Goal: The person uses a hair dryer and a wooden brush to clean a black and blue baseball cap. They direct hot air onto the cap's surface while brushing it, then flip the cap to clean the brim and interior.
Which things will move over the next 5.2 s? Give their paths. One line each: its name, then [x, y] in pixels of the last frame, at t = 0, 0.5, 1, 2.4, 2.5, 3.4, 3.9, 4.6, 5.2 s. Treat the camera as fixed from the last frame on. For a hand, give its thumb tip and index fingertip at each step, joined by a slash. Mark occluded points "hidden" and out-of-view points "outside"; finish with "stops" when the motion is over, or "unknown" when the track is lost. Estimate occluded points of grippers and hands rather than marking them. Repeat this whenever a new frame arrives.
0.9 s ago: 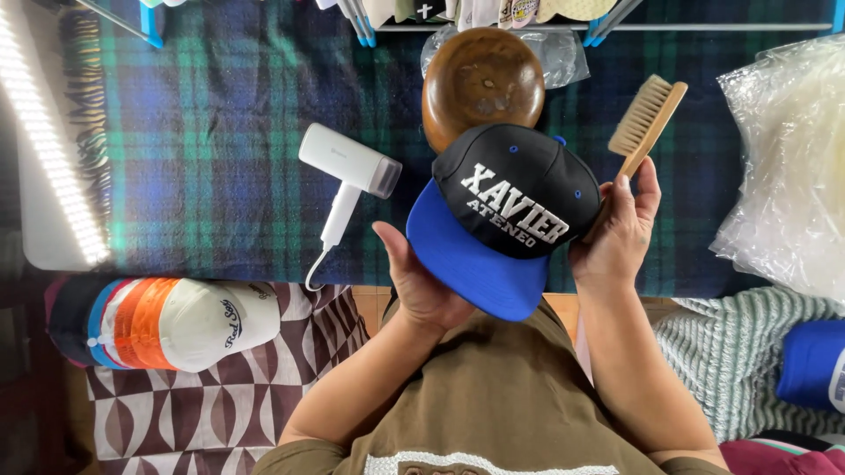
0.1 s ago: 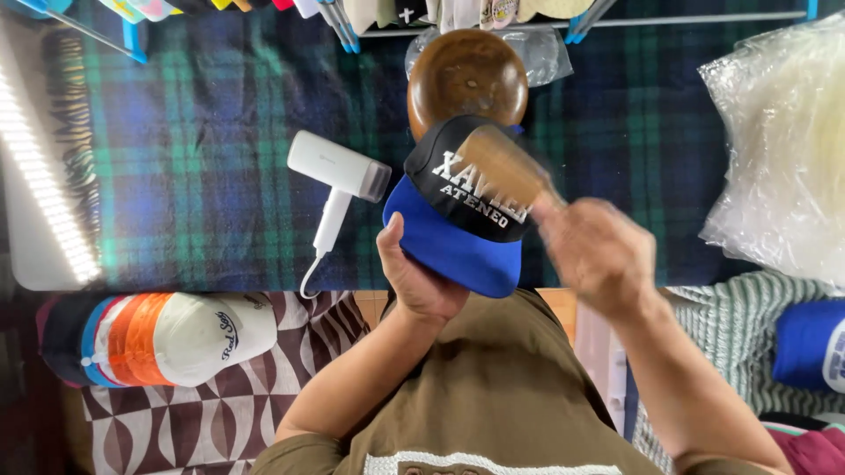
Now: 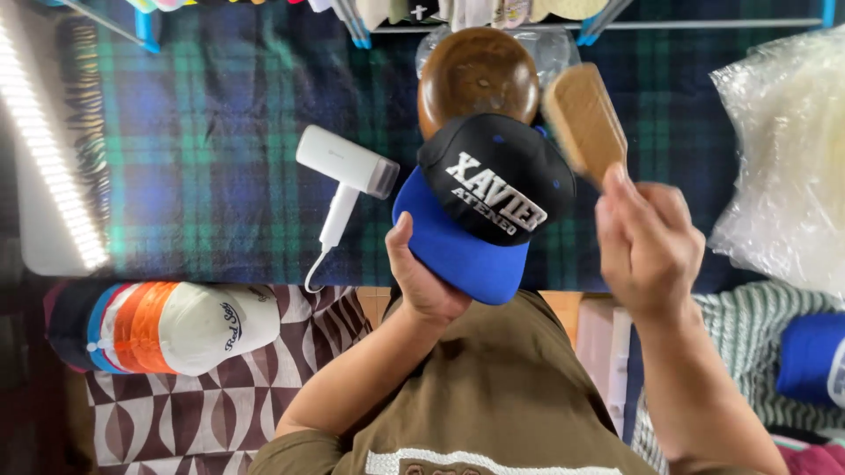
black and blue baseball cap: [485, 206] [464, 204] [454, 208] [471, 197] [474, 182] [464, 135] [446, 160] [445, 197] [460, 216]
wooden brush: [591, 136] [607, 173] [522, 241] [587, 170] [599, 160] [503, 251] [591, 212] [559, 227] [634, 179]
left hand: [391, 207]/[441, 180] [358, 205]/[411, 178] [351, 215]/[403, 187] [370, 218]/[410, 183] [386, 226]/[415, 181] [388, 169]/[444, 150] [368, 175]/[416, 158] [371, 180]/[404, 169] [386, 189]/[428, 192]
right hand: [582, 217]/[581, 200] [605, 233]/[599, 220] [571, 271]/[569, 251] [576, 224]/[573, 221] [557, 218]/[570, 215] [559, 280]/[563, 262] [597, 266]/[606, 258] [589, 250]/[605, 265] [619, 215]/[629, 212]

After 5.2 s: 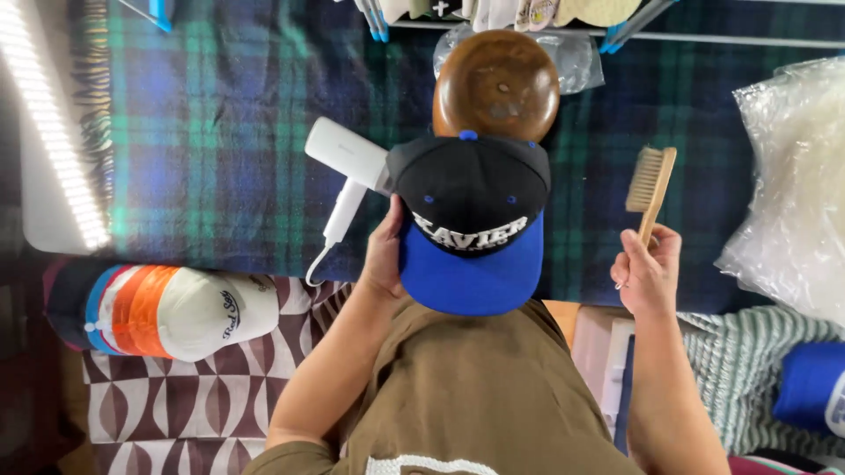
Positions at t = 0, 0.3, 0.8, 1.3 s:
black and blue baseball cap: [470, 219] [492, 231] [504, 225] [509, 231]
wooden brush: [651, 193] [580, 190] [590, 173] [590, 173]
left hand: [396, 187]/[439, 192] [419, 195]/[457, 206] [432, 191]/[469, 203] [441, 163]/[447, 174]
right hand: [631, 226]/[641, 223] [573, 211]/[580, 210] [577, 182]/[560, 155] [575, 174]/[555, 157]

